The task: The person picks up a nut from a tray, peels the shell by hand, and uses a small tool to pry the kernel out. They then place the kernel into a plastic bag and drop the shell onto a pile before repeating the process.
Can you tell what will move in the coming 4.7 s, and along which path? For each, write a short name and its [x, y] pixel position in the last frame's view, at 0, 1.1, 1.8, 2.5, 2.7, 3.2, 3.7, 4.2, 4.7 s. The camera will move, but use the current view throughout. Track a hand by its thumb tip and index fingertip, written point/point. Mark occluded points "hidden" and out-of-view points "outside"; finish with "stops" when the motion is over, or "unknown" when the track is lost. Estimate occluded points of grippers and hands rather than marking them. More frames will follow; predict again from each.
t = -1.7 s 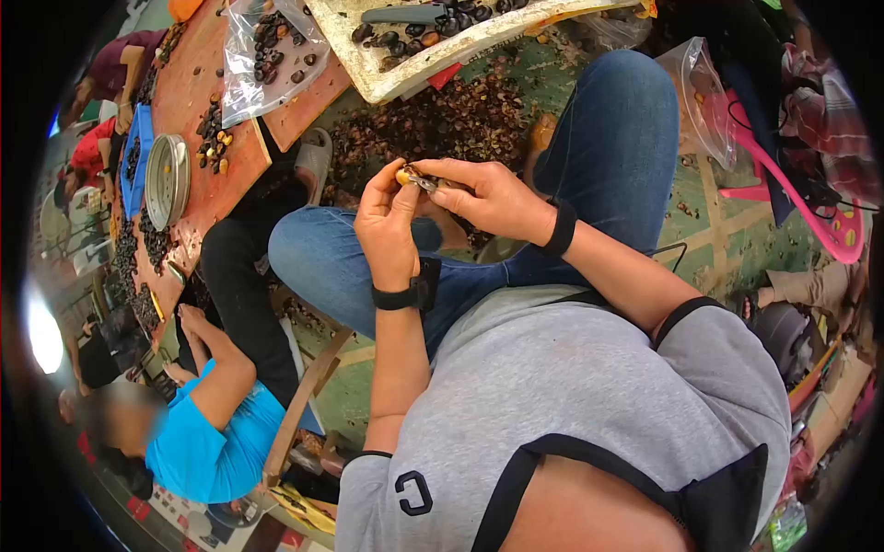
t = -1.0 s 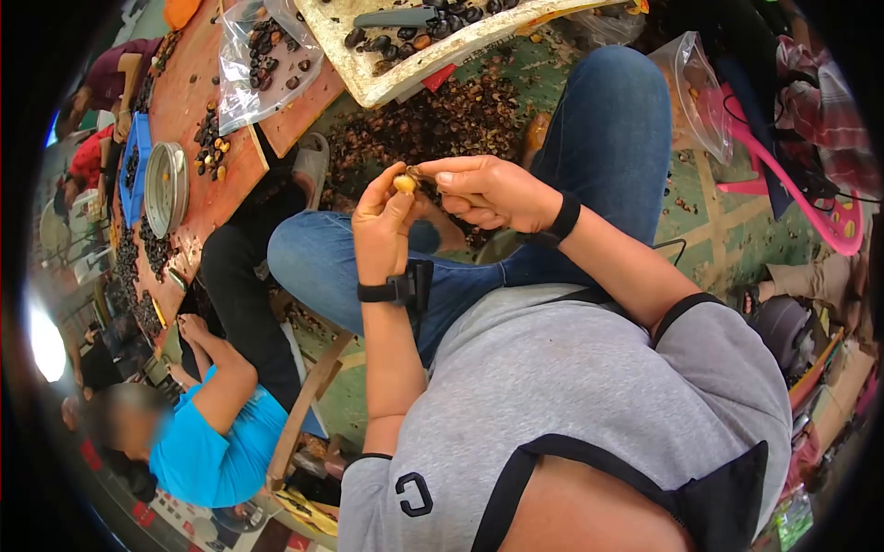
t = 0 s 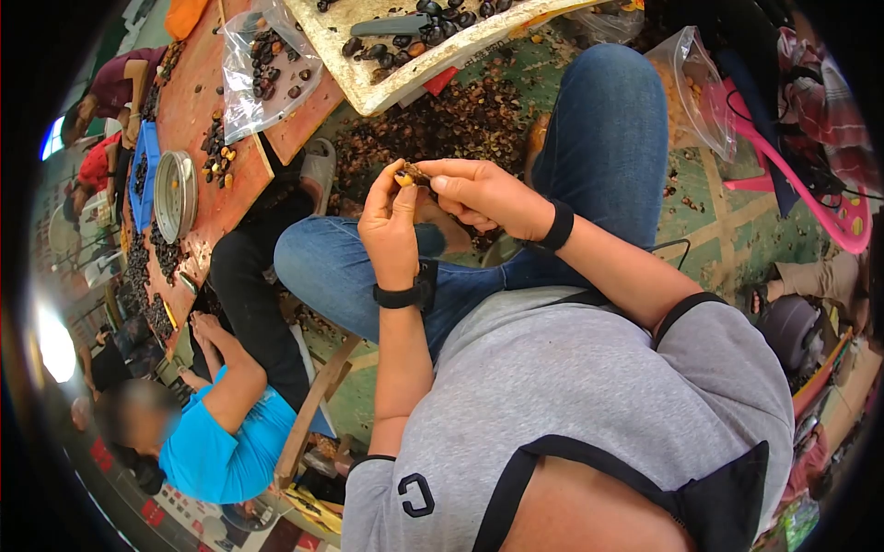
small metal prying tool: [421, 178] [424, 174] [435, 135] [425, 181] [425, 179] [420, 188] [428, 166] [417, 141] [419, 155]
glossy black nut: hidden hidden hidden hidden hidden hidden hidden [293, 77] [397, 139]
left hand: [409, 184]/[399, 161] [408, 182]/[402, 160] [387, 185]/[386, 166] [319, 278]/[321, 272] [301, 263]/[306, 257] [225, 80]/[226, 71] [294, 61]/[285, 56] [293, 91]/[289, 76] [392, 155]/[389, 124]
right hand: [439, 188]/[417, 179] [437, 179]/[416, 167] [446, 155]/[441, 124] [434, 190]/[425, 179] [435, 190]/[426, 181] [430, 196]/[423, 181] [433, 177]/[425, 158] [427, 152]/[416, 123] [432, 170]/[413, 127]

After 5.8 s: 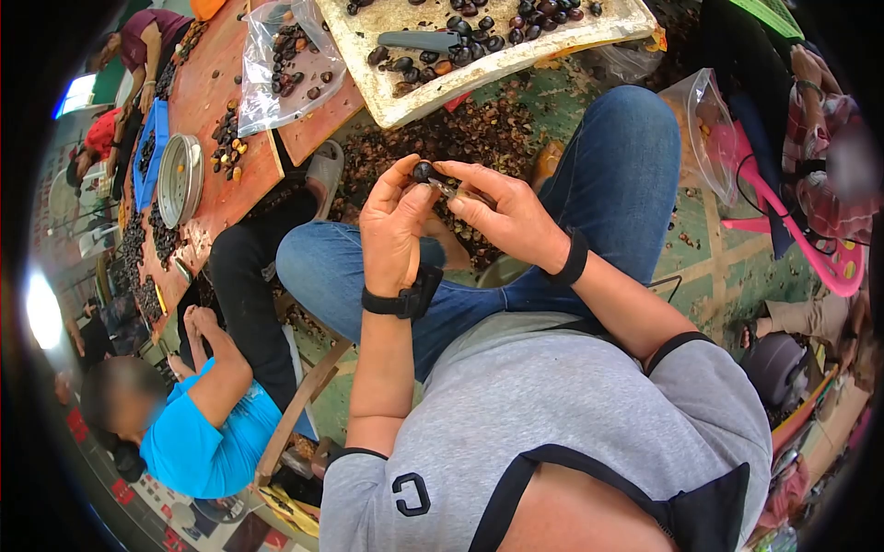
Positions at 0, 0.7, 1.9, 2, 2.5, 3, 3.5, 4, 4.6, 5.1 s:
small metal prying tool: [443, 188] [443, 194] [431, 188] [430, 183] [433, 162] [427, 142] [445, 173] [446, 195] stops
reddish-brown nut: hidden hidden hidden hidden [276, 35] [409, 127] [425, 167] [420, 184] [422, 194] [419, 185]
left hand: [424, 184]/[415, 158] [430, 195]/[406, 160] [272, 34]/[271, 25] [274, 41]/[275, 33] [282, 40]/[277, 30] [411, 143]/[407, 110] [425, 178]/[422, 152] [419, 189]/[420, 162] [421, 199]/[422, 171] [422, 191]/[416, 164]
right hand: [459, 205]/[444, 164] [454, 210]/[439, 170] [438, 196]/[428, 176] [437, 192]/[427, 173] [437, 171]/[428, 151] [435, 158]/[427, 116] [455, 188]/[438, 152] [454, 208]/[433, 175] [456, 216]/[435, 182] [453, 216]/[432, 180]

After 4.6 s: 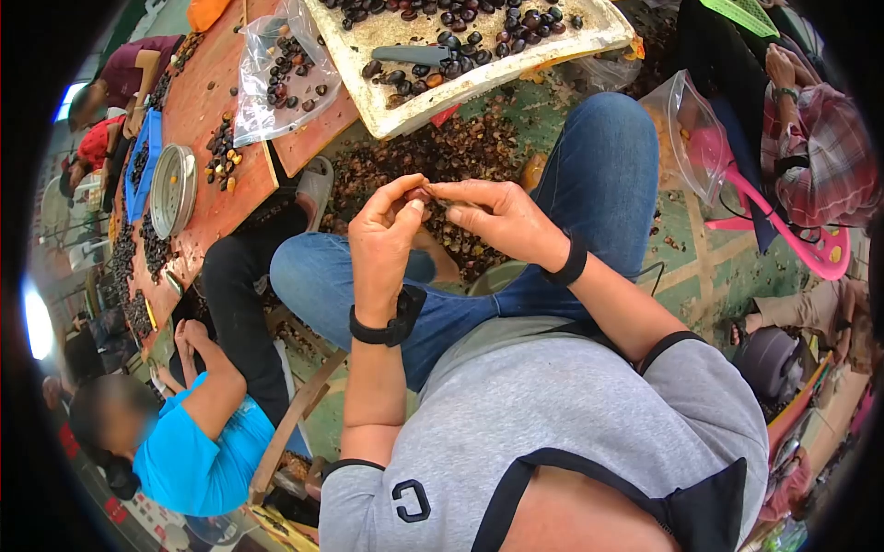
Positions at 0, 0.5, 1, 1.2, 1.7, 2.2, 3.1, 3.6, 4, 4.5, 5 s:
right hand: [450, 217]/[429, 186] [447, 218]/[426, 184] [450, 202]/[431, 170] [455, 213]/[432, 180] [459, 220]/[444, 194] [451, 199]/[435, 181] [438, 210]/[422, 180] [451, 212]/[433, 185] [459, 222]/[438, 196] [440, 226]/[424, 194] [435, 217]/[419, 183]

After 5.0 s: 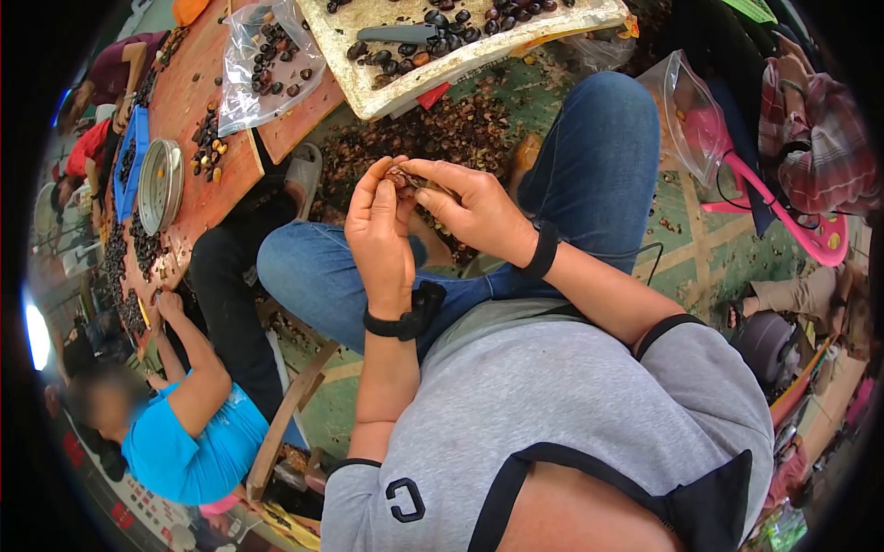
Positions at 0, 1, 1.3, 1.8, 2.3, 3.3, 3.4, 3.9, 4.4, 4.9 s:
left hand: [385, 181]/[386, 158] [406, 189]/[401, 169] [406, 189]/[399, 170] [396, 188]/[390, 169] [399, 190]/[392, 170] [392, 188]/[383, 167] [391, 189]/[382, 169] [384, 189]/[375, 170] [378, 183]/[370, 166] [389, 184]/[377, 172]
right hand: [421, 195]/[405, 160] [439, 199]/[419, 166] [432, 198]/[414, 173] [428, 198]/[408, 170] [422, 192]/[403, 161] [418, 202]/[401, 167] [420, 198]/[402, 167] [426, 173]/[409, 152] [412, 201]/[402, 160] [416, 200]/[400, 165]

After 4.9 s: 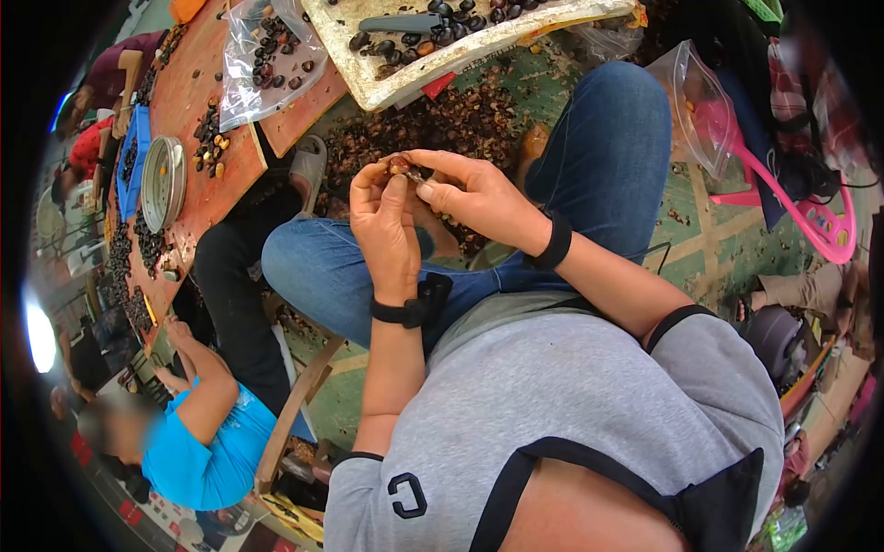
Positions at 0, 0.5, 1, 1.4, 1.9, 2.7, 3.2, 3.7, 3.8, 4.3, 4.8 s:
left hand: [395, 177]/[382, 164] [399, 177]/[391, 158] [399, 176]/[399, 155] [401, 178]/[400, 157] [395, 179]/[384, 164] [394, 176]/[382, 156] [397, 176]/[389, 159] [382, 175]/[382, 152] [386, 176]/[383, 152] [398, 176]/[396, 153] [395, 179]/[394, 156]

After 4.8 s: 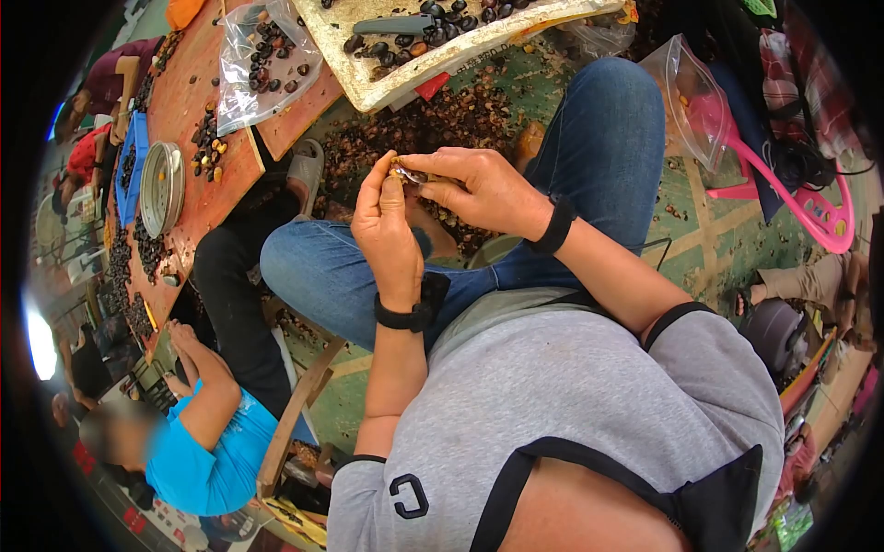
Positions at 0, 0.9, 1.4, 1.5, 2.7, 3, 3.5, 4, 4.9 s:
small metal prying tool: [416, 177] [419, 170] [422, 185] [422, 184] [422, 145] [411, 188] [416, 179] stops
left hand: [390, 177]/[389, 155] [385, 177]/[387, 157] [398, 184]/[390, 161] [396, 183]/[390, 162] [385, 188]/[370, 161] [387, 186]/[373, 161] [393, 191]/[384, 166] stops
right hand: [425, 193]/[407, 160] [428, 178]/[416, 142] [436, 198]/[413, 162] [437, 198]/[413, 164] [433, 158]/[413, 135] [421, 200]/[394, 153] [426, 181]/[405, 163] [425, 202]/[408, 166] [423, 186]/[402, 167]

